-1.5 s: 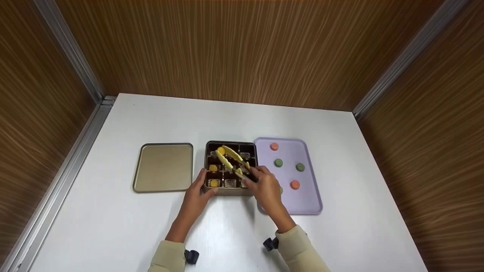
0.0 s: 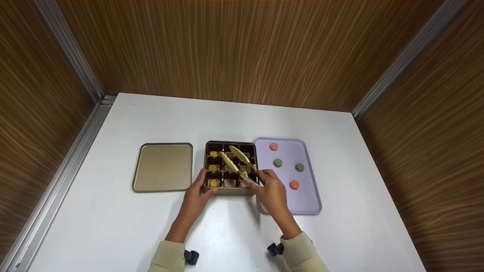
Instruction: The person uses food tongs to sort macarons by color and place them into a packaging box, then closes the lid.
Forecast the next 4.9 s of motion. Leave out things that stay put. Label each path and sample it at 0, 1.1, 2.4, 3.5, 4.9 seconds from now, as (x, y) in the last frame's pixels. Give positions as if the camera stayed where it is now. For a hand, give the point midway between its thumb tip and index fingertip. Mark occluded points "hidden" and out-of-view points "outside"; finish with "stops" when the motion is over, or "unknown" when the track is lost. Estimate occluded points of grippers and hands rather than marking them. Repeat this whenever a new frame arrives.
yellow food tongs with dark handle: (246, 168) (285, 174) (292, 182) (291, 183) (283, 176)
green macaron: (278, 162) (278, 162) (278, 162) (278, 163) (264, 155)
right hand: (256, 174) (294, 183) (301, 188) (301, 189) (294, 186)

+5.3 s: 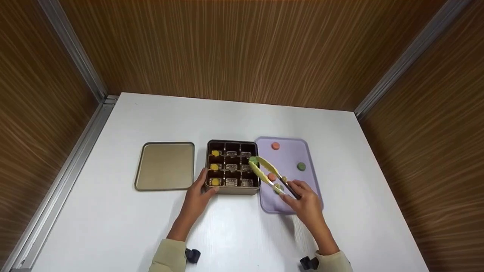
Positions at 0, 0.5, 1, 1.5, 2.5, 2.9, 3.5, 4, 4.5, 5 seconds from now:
yellow food tongs with dark handle: (275, 178) (264, 185) (262, 184) (263, 184) (286, 192) (296, 197) (303, 203) stops
green macaron: (253, 160) (238, 172) (235, 174) (232, 182) stops
right hand: (288, 187) (280, 191) (279, 190) (279, 189) (300, 198) (309, 202) (315, 207) (319, 209) stops

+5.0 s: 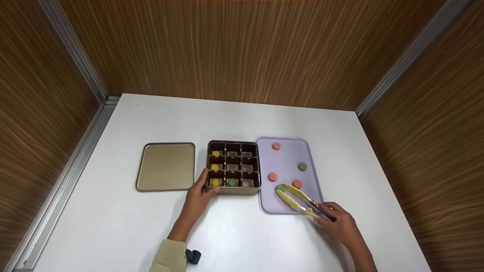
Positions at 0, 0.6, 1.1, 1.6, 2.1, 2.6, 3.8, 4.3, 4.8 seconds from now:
yellow food tongs with dark handle: (306, 204) (304, 203) (302, 196) (293, 184) (274, 177) (263, 176) (262, 175) (273, 173) (291, 174)
green macaron: (281, 188) (279, 186) (276, 179) (266, 166) (248, 161) (237, 163) (231, 167) stops
right hand: (319, 210) (318, 208) (316, 203) (306, 191) (287, 184) (275, 181) (274, 180) (287, 181) (304, 183)

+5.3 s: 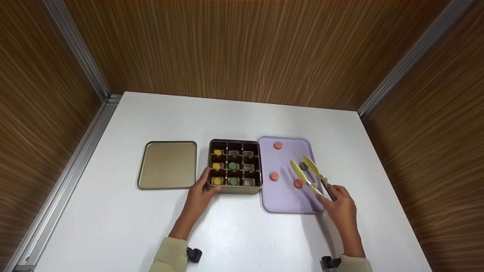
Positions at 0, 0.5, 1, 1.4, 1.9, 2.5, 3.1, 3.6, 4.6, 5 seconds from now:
yellow food tongs with dark handle: (314, 179) (318, 182) (318, 184) (318, 185) (318, 184) (311, 176) (294, 169) (278, 163) (256, 160) (256, 161)
green macaron: (304, 166) (304, 166) (304, 166) (304, 166) (304, 166) (295, 158) (277, 150) (260, 147) (237, 146) (233, 153)
right hand: (326, 188) (330, 191) (330, 192) (330, 192) (329, 192) (322, 185) (304, 177) (288, 172) (266, 167) (266, 167)

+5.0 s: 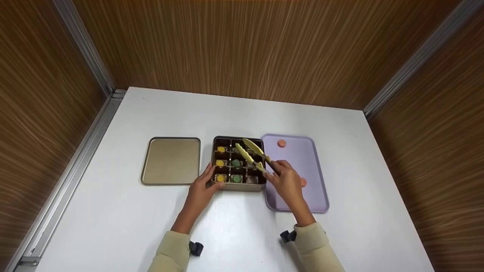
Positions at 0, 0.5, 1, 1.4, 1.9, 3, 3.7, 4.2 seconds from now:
yellow food tongs with dark handle: (259, 159) (266, 158) (280, 158) (290, 156) (295, 159) (293, 160) (295, 162) (297, 167)
pink macaron: (281, 143) (281, 143) (281, 143) (281, 143) (281, 143) (281, 144) (280, 146) (272, 151)
right hand: (270, 165) (277, 166) (291, 166) (300, 164) (303, 166) (301, 166) (306, 169) (309, 173)

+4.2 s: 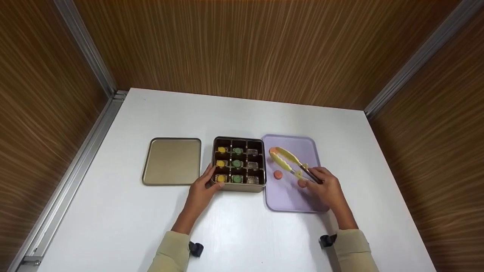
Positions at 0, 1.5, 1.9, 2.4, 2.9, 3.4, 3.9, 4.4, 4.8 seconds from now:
yellow food tongs with dark handle: (298, 167) (290, 186) (290, 185) (298, 184) (304, 186) stops
pink macaron: (273, 151) (250, 178) stops
right hand: (310, 173) (306, 188) (306, 188) (315, 189) (317, 192) stops

